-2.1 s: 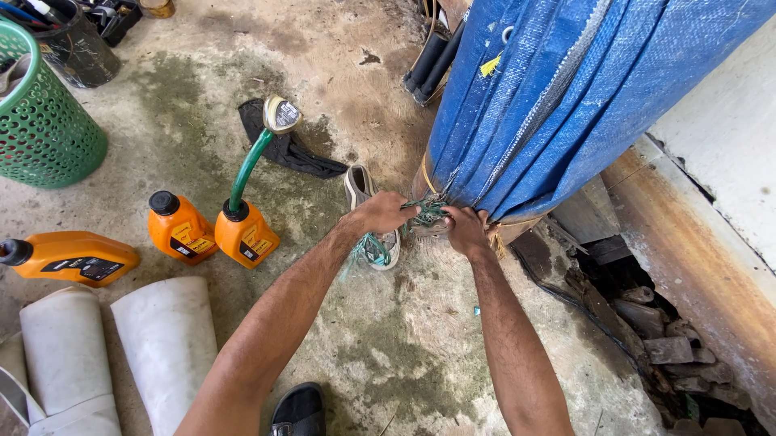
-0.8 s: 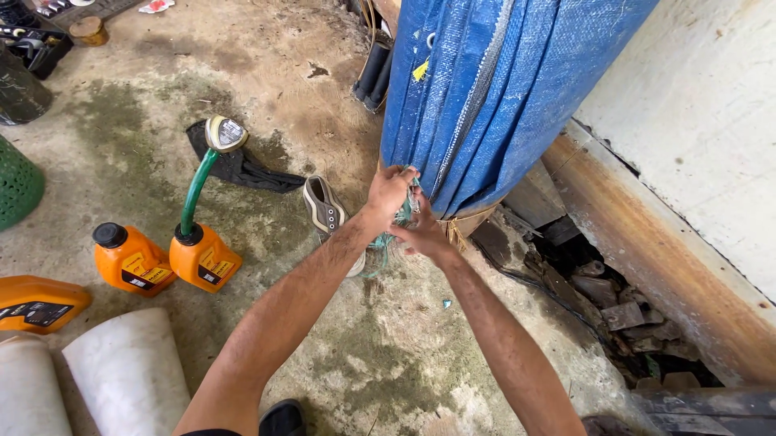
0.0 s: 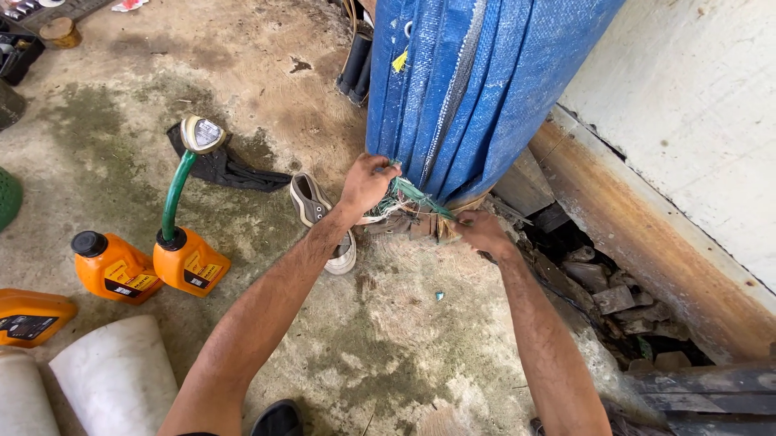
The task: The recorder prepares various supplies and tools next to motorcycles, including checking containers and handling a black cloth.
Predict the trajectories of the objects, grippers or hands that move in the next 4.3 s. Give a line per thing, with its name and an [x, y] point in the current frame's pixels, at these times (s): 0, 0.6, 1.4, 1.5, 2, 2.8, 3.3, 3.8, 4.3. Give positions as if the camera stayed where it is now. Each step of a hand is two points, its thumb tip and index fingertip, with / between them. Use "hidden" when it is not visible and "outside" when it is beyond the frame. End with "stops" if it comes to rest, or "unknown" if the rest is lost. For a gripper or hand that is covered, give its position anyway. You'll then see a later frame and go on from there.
tangled green rope bundle: [407, 197] [417, 204] [405, 208] [407, 205] [409, 195] [408, 199] [396, 197] [382, 201] [380, 207]
left hand: [397, 167]/[396, 173] [417, 197]/[410, 202] [408, 182]/[399, 181] [409, 182]/[392, 171] [406, 192]/[398, 177] [416, 211]/[407, 178] [418, 227]/[413, 190] [418, 218]/[412, 184] [421, 224]/[414, 183]
right hand: [449, 225]/[453, 222] [438, 186]/[435, 188] [406, 199]/[416, 189] [412, 195]/[422, 186] [417, 191]/[417, 189] [420, 194]/[418, 178] [424, 199]/[422, 183] [424, 210]/[428, 187] [432, 218]/[434, 191]

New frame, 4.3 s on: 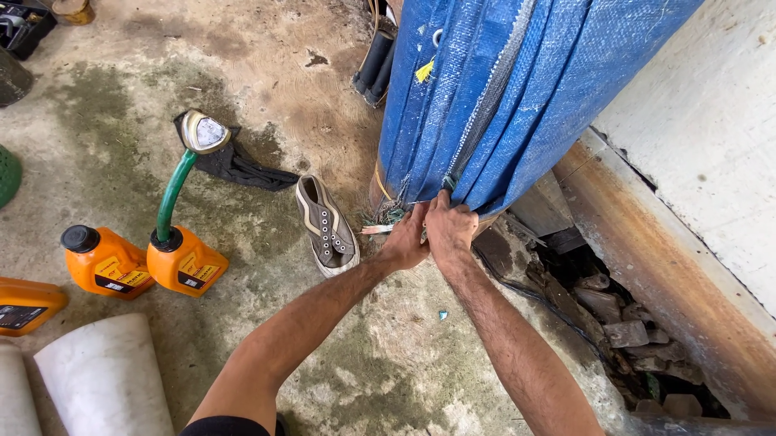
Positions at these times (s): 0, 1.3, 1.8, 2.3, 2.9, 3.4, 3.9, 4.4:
tangled green rope bundle: [390, 217] [385, 215] [419, 220] [431, 222] [402, 225] stops
left hand: [434, 243]/[431, 199] [435, 230]/[431, 212] [424, 227]/[433, 208] [432, 226]/[440, 206] [470, 227]/[480, 201] [493, 172]/[505, 136] [518, 44]/outside outside
right hand: [446, 237]/[451, 208] [434, 213]/[440, 205] [447, 229]/[449, 211] [462, 234]/[458, 205] [532, 226]/[542, 180] [577, 206]/[591, 133] [623, 97]/outside outside

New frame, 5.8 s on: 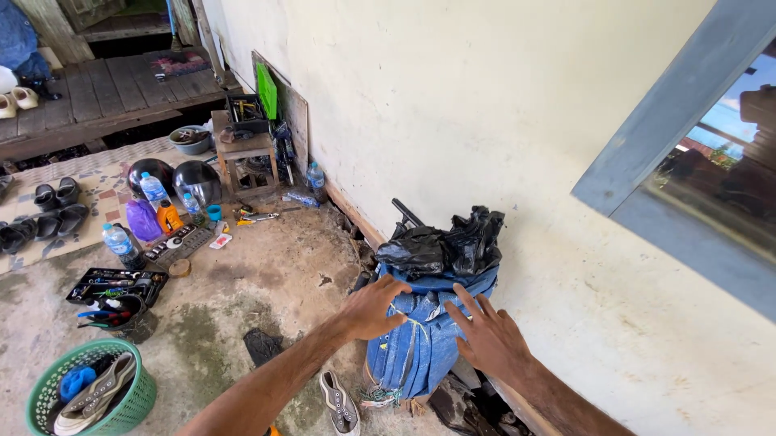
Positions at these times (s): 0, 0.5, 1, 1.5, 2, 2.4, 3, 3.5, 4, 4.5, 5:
black plastic bag with yellow package: [413, 251] [413, 251] [413, 251] [413, 251] [413, 251] [413, 251] [401, 252] [406, 244] [413, 248] [404, 218] [386, 214]
left hand: [405, 320]/[407, 290] [386, 306]/[390, 264] [344, 307]/[349, 273] [346, 293]/[341, 276] [373, 276]/[363, 268] [367, 287]/[356, 279] [378, 279]/[369, 274] [395, 261]/[370, 232] [398, 261]/[385, 246] [382, 231]/[376, 206] [359, 226]/[344, 204]
right hand: [460, 340]/[450, 303] [473, 355]/[462, 295] [445, 355]/[447, 286] [422, 297]/[426, 249] [418, 266]/[420, 233] [421, 254]/[413, 233] [414, 243]/[417, 243] [417, 253]/[417, 249] [427, 263]/[421, 254] [431, 205]/[442, 203] [422, 209]/[422, 200]

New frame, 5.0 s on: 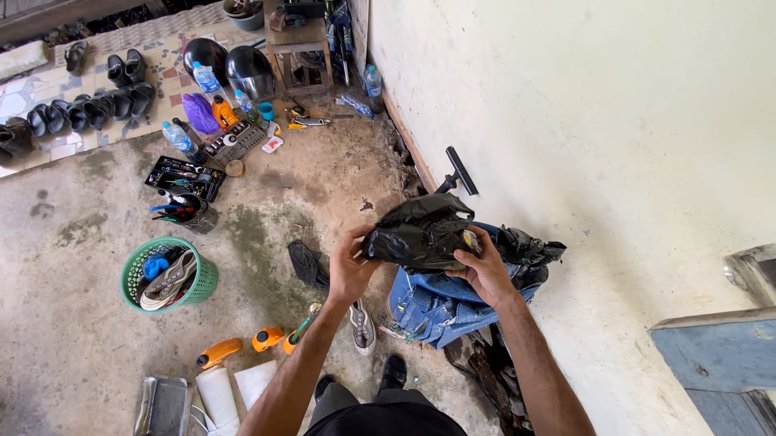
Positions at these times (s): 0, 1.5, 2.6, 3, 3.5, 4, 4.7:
black plastic bag with yellow package: [420, 233] [410, 239] [410, 249] [393, 244] [351, 252] [292, 274] [154, 343]
left hand: [384, 258]/[372, 229] [365, 231]/[360, 211] [380, 266]/[380, 251] [385, 278]/[351, 233] [329, 272]/[327, 261] [268, 291]/[241, 262] [136, 341]/[128, 330]
right hand: [458, 252]/[463, 227] [433, 272]/[450, 232] [454, 248]/[445, 236] [434, 260]/[432, 230] [395, 262]/[390, 235] [347, 272]/[344, 246] [216, 336]/[222, 297]

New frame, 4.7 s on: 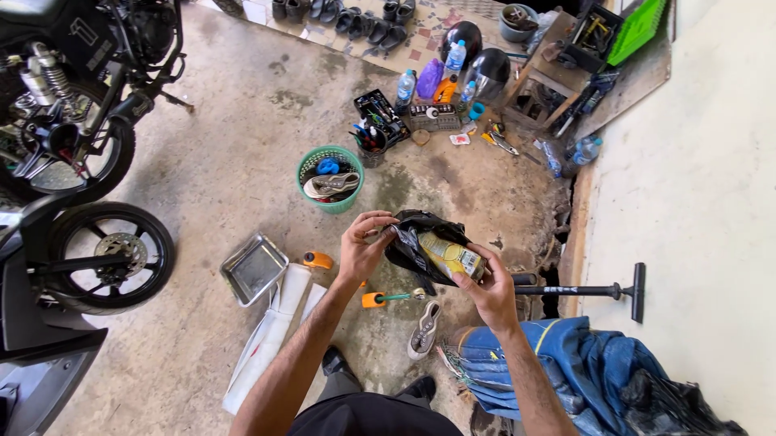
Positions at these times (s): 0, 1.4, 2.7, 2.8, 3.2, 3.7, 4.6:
black plastic bag with yellow package: [433, 248] [317, 250] [286, 193] [289, 185] [305, 134] [361, 65] [410, 4]
left hand: [395, 231]/[396, 220] [302, 260]/[306, 240] [273, 224]/[273, 183] [276, 215]/[276, 175] [293, 166]/[294, 126] [351, 93]/[349, 57] [404, 31]/outside
right hand: [457, 275]/[467, 247] [323, 273]/[335, 240] [287, 203]/[299, 186] [290, 195]/[302, 177] [309, 142]/[319, 128] [367, 70]/[367, 59] [423, 0]/outside

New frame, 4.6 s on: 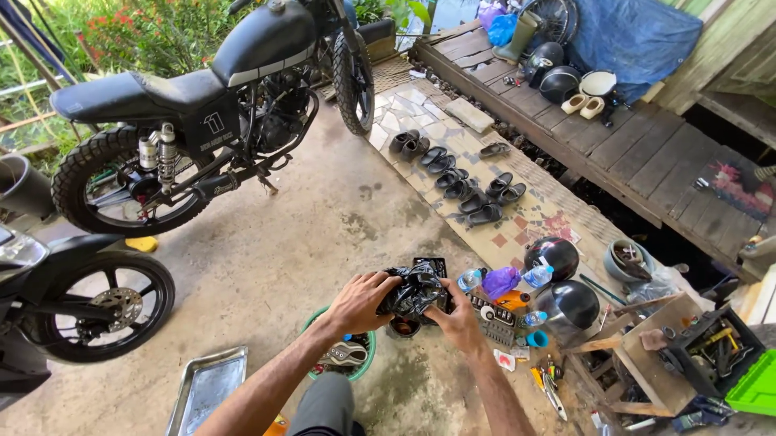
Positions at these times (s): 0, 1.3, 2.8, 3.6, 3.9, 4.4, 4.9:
black plastic bag with yellow package: [411, 293] [453, 221] [414, 136] [362, 140] [359, 168] [333, 186] [329, 200]
left hand: [391, 317]/[398, 277] [445, 245]/[441, 216] [422, 151]/[400, 129] [375, 140]/[362, 141] [376, 167]/[363, 167] [347, 188]/[330, 185] [342, 203]/[323, 203]
right hand: [421, 308]/[428, 284] [461, 241]/[466, 209] [427, 149]/[408, 130] [377, 141]/[351, 126] [376, 161]/[345, 148] [349, 189]/[318, 173] [344, 201]/[315, 193]

